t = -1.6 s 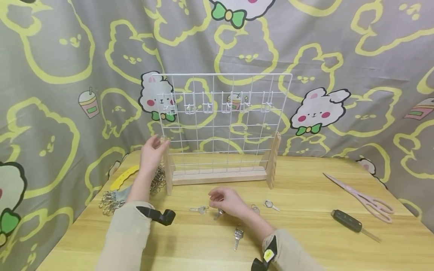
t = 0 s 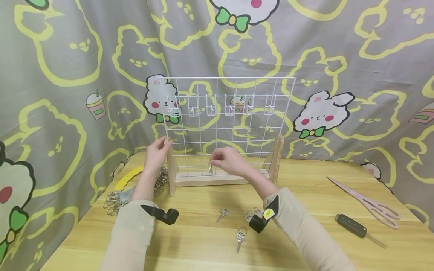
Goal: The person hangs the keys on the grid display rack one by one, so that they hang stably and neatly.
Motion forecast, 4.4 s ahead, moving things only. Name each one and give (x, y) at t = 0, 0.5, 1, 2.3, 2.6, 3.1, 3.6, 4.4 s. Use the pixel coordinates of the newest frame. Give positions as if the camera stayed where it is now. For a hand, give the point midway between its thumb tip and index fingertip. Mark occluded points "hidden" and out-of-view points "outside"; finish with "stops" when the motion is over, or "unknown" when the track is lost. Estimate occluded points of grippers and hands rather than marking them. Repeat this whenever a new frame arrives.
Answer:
silver key on ring: (211, 169) (196, 144) (176, 131) (171, 119) stops
right hand: (210, 164) (195, 137) (174, 125) (172, 113) (173, 117) (177, 127) (198, 155) (225, 195)

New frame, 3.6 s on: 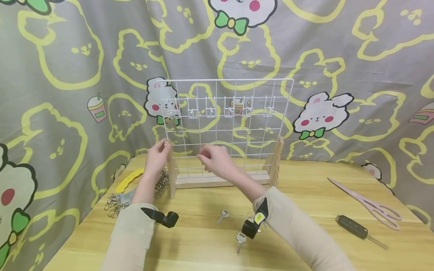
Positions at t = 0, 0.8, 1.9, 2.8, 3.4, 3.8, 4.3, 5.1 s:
silver key on ring: (223, 215) (223, 215) (223, 216) (219, 179) (203, 150) (193, 133) (193, 124) (192, 124)
right hand: (198, 157) (225, 197) (224, 218) (217, 173) (200, 142) (191, 125) (191, 113) (194, 119)

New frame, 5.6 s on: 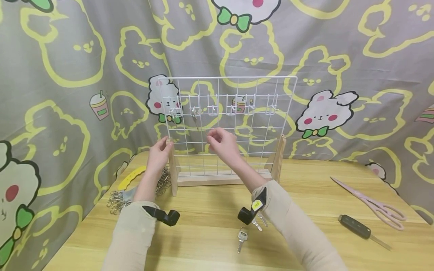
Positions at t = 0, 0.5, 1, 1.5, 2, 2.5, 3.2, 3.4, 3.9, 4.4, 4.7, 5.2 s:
silver key on ring: (242, 239) (242, 239) (242, 239) (242, 239) (241, 239) (245, 239) (248, 216) (245, 206) (238, 183) (227, 156) (220, 142) (210, 127)
right hand: (208, 137) (227, 164) (243, 193) (245, 226) (240, 233) (243, 232) (245, 207) (244, 199) (237, 174) (227, 144) (219, 130) (212, 113)

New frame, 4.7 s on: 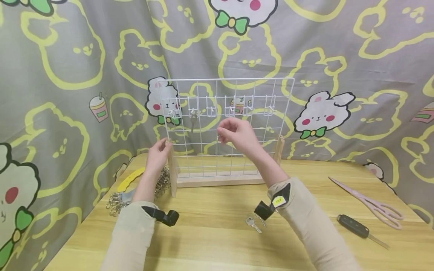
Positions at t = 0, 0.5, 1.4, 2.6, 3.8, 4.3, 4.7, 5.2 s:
silver key on ring: (219, 143) (209, 128) (213, 124) stops
silver key on ring: (252, 224) (252, 224) (252, 224) (252, 224) (252, 224) (253, 223) (255, 220) (256, 206)
right hand: (217, 131) (211, 115) (214, 113) (241, 151) (253, 215) (250, 218) (253, 212) (254, 197)

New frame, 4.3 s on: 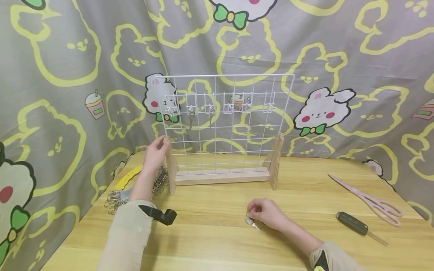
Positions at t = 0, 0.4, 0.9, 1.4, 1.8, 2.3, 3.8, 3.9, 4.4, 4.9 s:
silver key on ring: (252, 221) (254, 219) (255, 204) (252, 179) (250, 166) (246, 150) (232, 119) stops
right hand: (249, 216) (252, 210) (253, 195) (253, 174) (252, 158) (248, 140) (234, 107) (233, 107) (234, 113) (245, 133)

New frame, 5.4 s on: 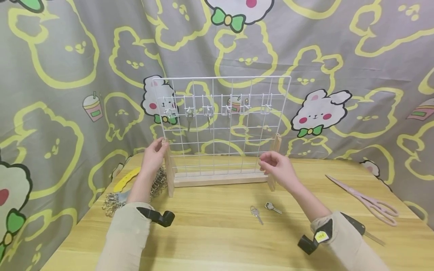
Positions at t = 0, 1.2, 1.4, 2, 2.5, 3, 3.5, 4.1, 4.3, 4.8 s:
silver key on ring: (256, 214) (256, 214) (257, 214) (258, 216) (256, 216) (254, 213) (258, 196) (264, 164) (261, 152) (255, 132)
right hand: (260, 162) (252, 208) (253, 211) (253, 212) (255, 212) (256, 208) (258, 192) (263, 155) (261, 145) (256, 122)

